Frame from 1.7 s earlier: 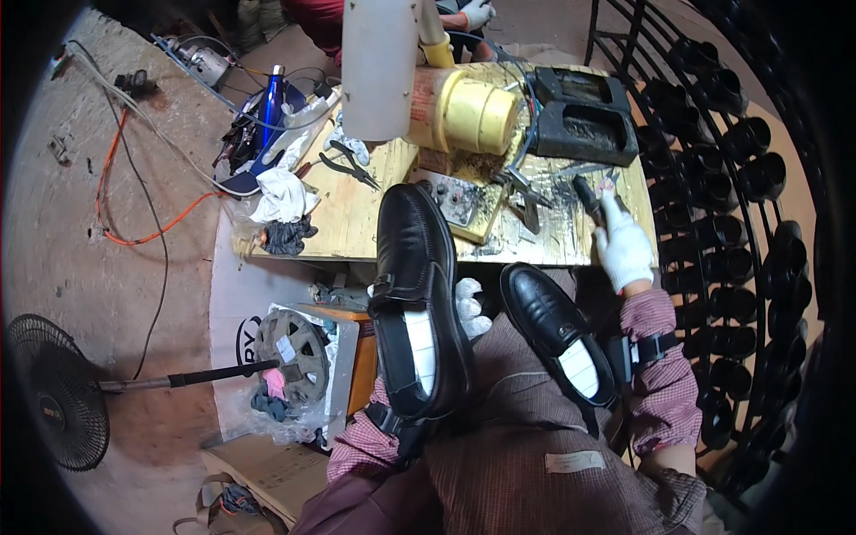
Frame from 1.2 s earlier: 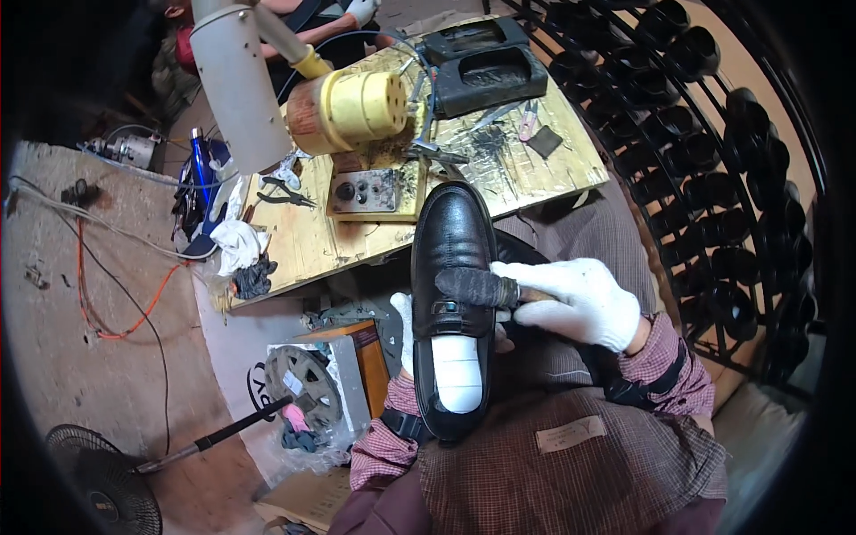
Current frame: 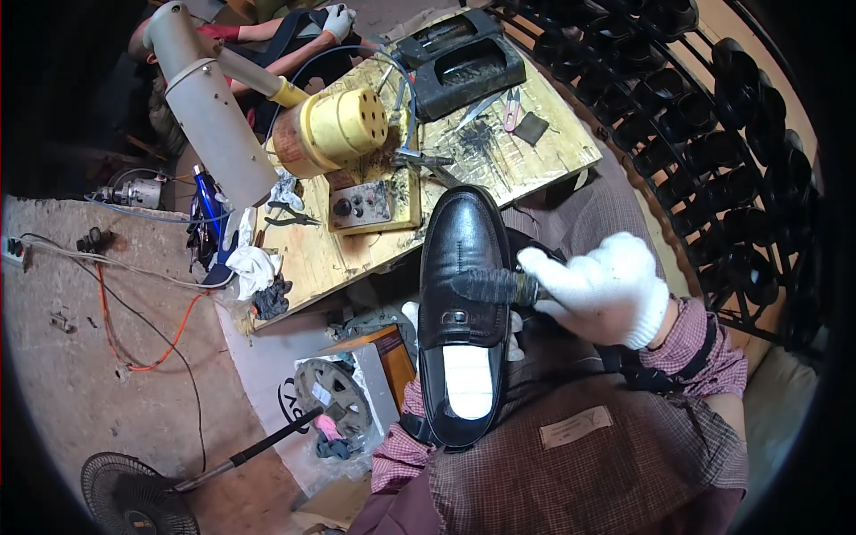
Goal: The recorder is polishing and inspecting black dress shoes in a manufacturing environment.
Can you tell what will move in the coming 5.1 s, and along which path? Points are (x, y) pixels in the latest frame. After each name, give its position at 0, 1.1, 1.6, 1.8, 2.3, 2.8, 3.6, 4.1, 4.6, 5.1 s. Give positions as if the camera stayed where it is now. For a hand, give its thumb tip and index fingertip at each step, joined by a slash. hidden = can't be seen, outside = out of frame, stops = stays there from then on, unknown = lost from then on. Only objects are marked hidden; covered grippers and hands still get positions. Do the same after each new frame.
black leather loafer: (464, 314) (442, 308) (464, 290) (466, 283) (461, 282) (467, 309) (460, 314) (456, 317) (317, 283) (433, 301)
small black polishing brush: (500, 288) (519, 111) (444, 36) (440, 42) (479, 80) (517, 238) (526, 262) (514, 293) (573, 183) (479, 256)
left hand: (408, 297)/(493, 286) (422, 310)/(486, 296) (497, 300)/(513, 306) (492, 298)/(506, 305) (469, 296)/(507, 299) (457, 314)/(496, 338) (432, 318)/(491, 324) (427, 322)/(487, 322) (305, 293)/(324, 251) (383, 332)/(452, 297)
right hand: (546, 292)/(532, 243) (549, 141)/(543, 104) (481, 31)/(481, 25) (479, 40)/(478, 37) (508, 96)/(504, 88) (558, 262)/(539, 220) (561, 286)/(541, 239) (552, 309)/(526, 277) (603, 214)/(583, 199) (518, 283)/(498, 241)

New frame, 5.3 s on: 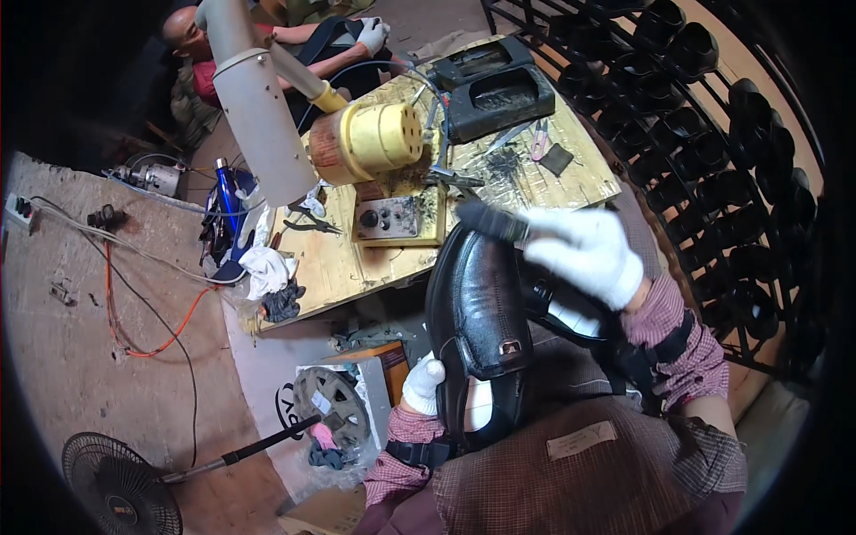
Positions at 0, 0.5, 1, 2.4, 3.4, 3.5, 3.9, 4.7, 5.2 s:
black leather loafer: (479, 334) (451, 328) (360, 264) (362, 273) (312, 238) (308, 244) (471, 303) (373, 271) (363, 238)
black leather loafer: (568, 310) (568, 310) (568, 310) (543, 281) (551, 278) (552, 279) (595, 253) (513, 286) (518, 286)
small black polishing brush: (500, 223) (542, 162) (536, 176) stops
left hand: (435, 365)/(477, 323) (404, 363)/(456, 321) (314, 280)/(348, 254) (319, 305)/(380, 252) (272, 254)/(293, 223) (267, 261)/(287, 230) (415, 318)/(478, 294) (333, 302)/(402, 252) (323, 259)/(365, 227)
right hand: (523, 280)/(509, 238) (553, 195)/(555, 175) (571, 242)/(567, 185) (601, 293)/(590, 258) (596, 297)/(592, 262) (600, 295)/(592, 263) (629, 294)/(616, 264) (550, 309)/(533, 262) (594, 313)/(583, 267)

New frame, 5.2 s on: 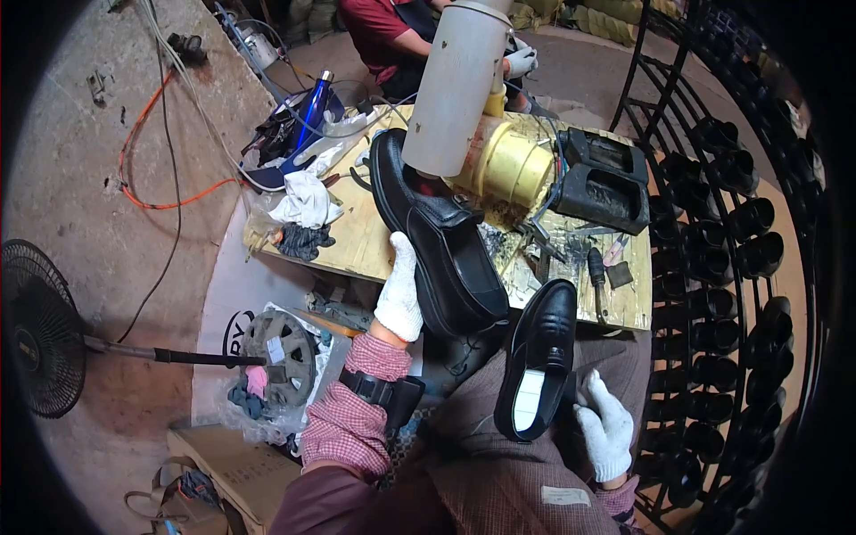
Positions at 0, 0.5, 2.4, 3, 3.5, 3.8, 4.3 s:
black leather loafer: (436, 238) (412, 277) (416, 296) (405, 302) (404, 300) (442, 316) (420, 310)
small black polishing brush: (597, 277) (597, 277) (602, 272) (541, 337) (526, 374) (464, 334) (483, 375)
left hand: (391, 234)/(440, 228) (361, 282)/(444, 269) (364, 298)/(410, 277) (360, 296)/(407, 272) (364, 303)/(402, 280) (411, 327)/(426, 306) (383, 315)/(418, 294)
right hand: (583, 413)/(596, 374) (572, 413)/(584, 374) (606, 288)/(622, 252) (556, 373)/(558, 332) (553, 410)/(556, 369) (503, 372)/(501, 331) (535, 373)/(522, 347)

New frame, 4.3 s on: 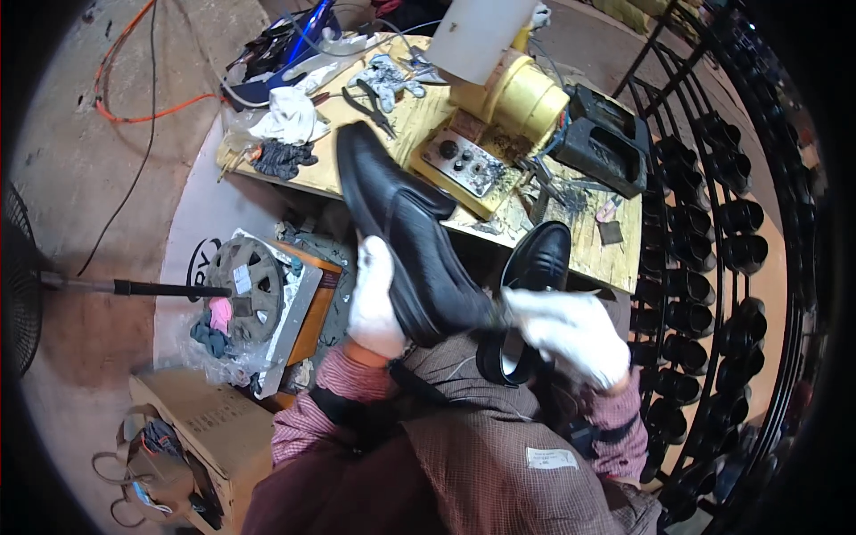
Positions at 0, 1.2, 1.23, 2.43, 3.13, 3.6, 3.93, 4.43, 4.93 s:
black leather loafer: (405, 238) (460, 250) (466, 248) (786, 409) (781, 415) stops
black leather loafer: (531, 281) (588, 318) (580, 313) hidden hidden hidden hidden hidden hidden
small black polishing brush: (479, 310) (576, 222) stops
left hand: (370, 236)/(408, 217) (432, 267)/(464, 260) (444, 264)/(473, 259) (502, 278)/(516, 261) (509, 291)/(509, 270) (511, 288)/(496, 264) (529, 301)/(516, 269) (507, 289)/(508, 287) (498, 294)/(502, 276)
right hand: (533, 314)/(519, 285) (570, 357)/(573, 336) (565, 359)/(569, 336) unknown

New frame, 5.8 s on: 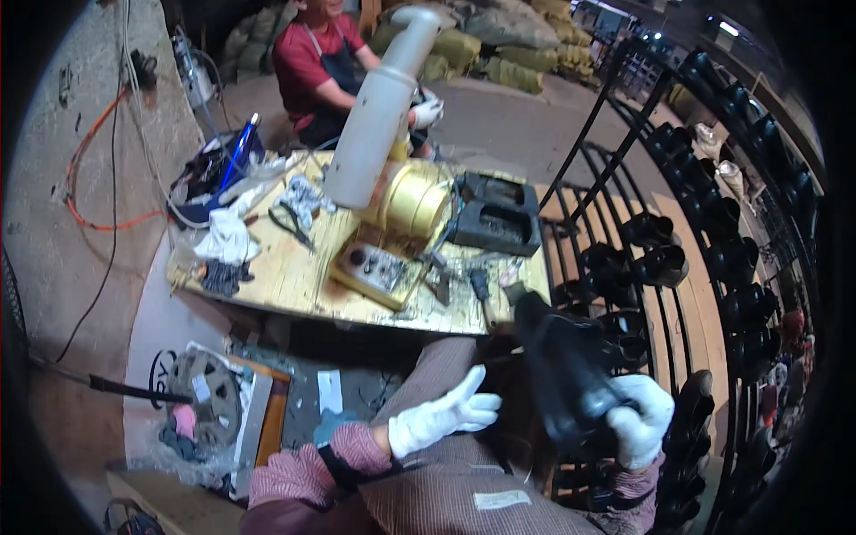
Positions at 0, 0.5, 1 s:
black leather loafer: (551, 374) (348, 302) (346, 270)
black leather loafer: (591, 368) (470, 376) (470, 376)
left hand: (453, 392)/(486, 374) (298, 310)/(349, 291) (287, 272)/(347, 254)
right hand: (593, 421)/(609, 389) (544, 482)/(517, 446) (607, 529)/(573, 532)

